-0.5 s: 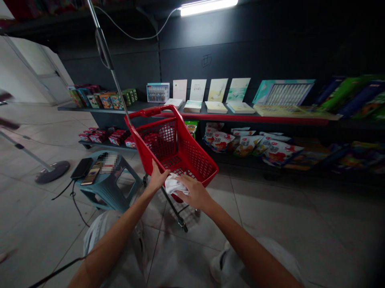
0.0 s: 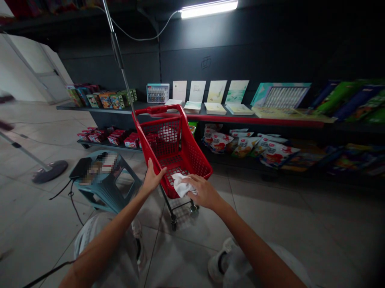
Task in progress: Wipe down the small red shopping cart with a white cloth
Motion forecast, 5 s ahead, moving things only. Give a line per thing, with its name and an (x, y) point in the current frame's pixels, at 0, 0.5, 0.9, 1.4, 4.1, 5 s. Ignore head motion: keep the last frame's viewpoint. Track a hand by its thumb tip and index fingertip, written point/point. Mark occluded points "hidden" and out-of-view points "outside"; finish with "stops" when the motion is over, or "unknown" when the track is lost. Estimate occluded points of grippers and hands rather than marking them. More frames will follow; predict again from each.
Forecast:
small red shopping cart: (171, 156) (173, 157) (173, 157) (176, 156) (184, 176) (178, 173)
white cloth: (182, 185) (193, 181) (187, 179) (169, 181) (167, 167) (178, 167)
left hand: (166, 169)/(155, 157) (165, 173)/(159, 158) (158, 169)/(157, 159) (158, 168)/(157, 158) (160, 173)/(153, 157) (154, 170)/(153, 155)
right hand: (189, 191)/(182, 183) (201, 185)/(194, 179) (192, 186)/(187, 175) (170, 184)/(169, 176) (171, 169)/(167, 164) (180, 165)/(180, 161)

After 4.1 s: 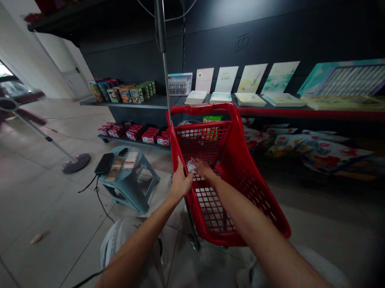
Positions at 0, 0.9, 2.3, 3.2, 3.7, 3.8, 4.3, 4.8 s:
small red shopping cart: (218, 180) (212, 175) (208, 174) (210, 168) stops
white cloth: (192, 166) (204, 168) (199, 181) (203, 176) stops
left hand: (190, 176)/(181, 156) (183, 172)/(181, 155) (179, 165)/(175, 155) (116, 183)/(112, 177) stops
right hand: (196, 169)/(191, 163) (207, 165)/(207, 161) (193, 171)/(195, 169) (205, 178)/(203, 175) stops

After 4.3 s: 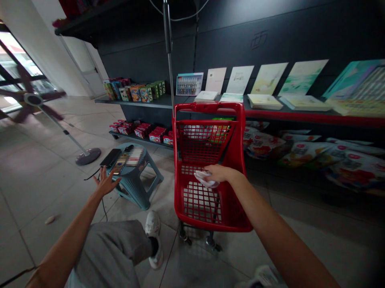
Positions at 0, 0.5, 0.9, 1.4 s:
left hand: (120, 177)/(117, 170) (121, 177)/(117, 170) (121, 167)/(118, 159) (191, 169)/(192, 168)

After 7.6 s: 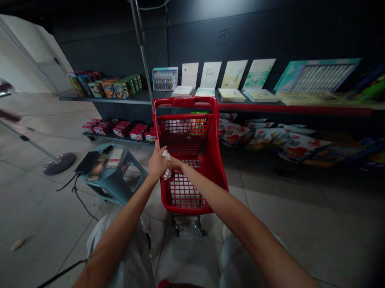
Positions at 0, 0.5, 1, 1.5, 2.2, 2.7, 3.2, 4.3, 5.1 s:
small red shopping cart: (188, 158) (185, 157) (183, 157) (179, 159) (183, 169) (188, 165) (209, 160) (218, 151) (213, 148)
white cloth: hidden (166, 191) (193, 196) (195, 173) (204, 160) (209, 163) hidden (191, 159) (231, 143)
left hand: (164, 157)/(168, 147) (160, 156)/(166, 147) (159, 156)/(167, 148) (155, 157)/(164, 151) (167, 170)/(172, 168) (191, 223)/(186, 217) (183, 200)/(176, 196) (170, 173)/(167, 171) (163, 165)/(163, 159)

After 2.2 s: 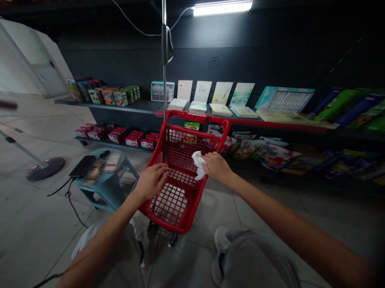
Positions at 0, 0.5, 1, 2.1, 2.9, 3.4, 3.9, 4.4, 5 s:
small red shopping cart: (180, 172) (185, 169) (203, 165) (211, 157) (207, 154) (204, 154) stops
white cloth: (199, 165) (203, 168) hidden (187, 164) (222, 150) (188, 156) (192, 153) (194, 154) (196, 155)
left hand: (166, 173)/(171, 171) (188, 221)/(183, 217) (180, 202)/(173, 199) (168, 176)/(164, 175) (161, 169)/(161, 164) (155, 166)/(150, 156) (103, 180)/(93, 174) (99, 183)/(90, 179) (100, 184)/(90, 179)
right hand: (202, 163)/(201, 162) (208, 166)/(208, 168) unknown

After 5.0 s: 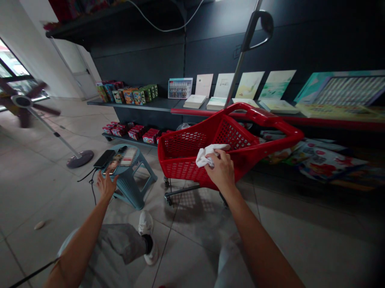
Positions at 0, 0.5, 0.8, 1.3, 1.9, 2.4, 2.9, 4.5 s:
small red shopping cart: (218, 152) (218, 152) (218, 152) (216, 152) (218, 152) (217, 153) (223, 153) (237, 154)
white cloth: (209, 154) (209, 154) (208, 155) (237, 150) (186, 159) (248, 150) (243, 168) (204, 171)
left hand: (117, 176)/(109, 170) (119, 173)/(112, 166) (149, 164)/(149, 155) (177, 161)/(174, 164) (177, 163)/(177, 165) (173, 161)/(172, 163) (177, 164)/(173, 170) (186, 159)/(181, 165)
right hand: (208, 163)/(206, 157) (208, 163)/(206, 157) (209, 164)/(205, 158) (234, 162)/(231, 154) (186, 171)/(180, 162) (242, 167)/(239, 157) (241, 181)/(236, 171) (193, 170)/(198, 166)

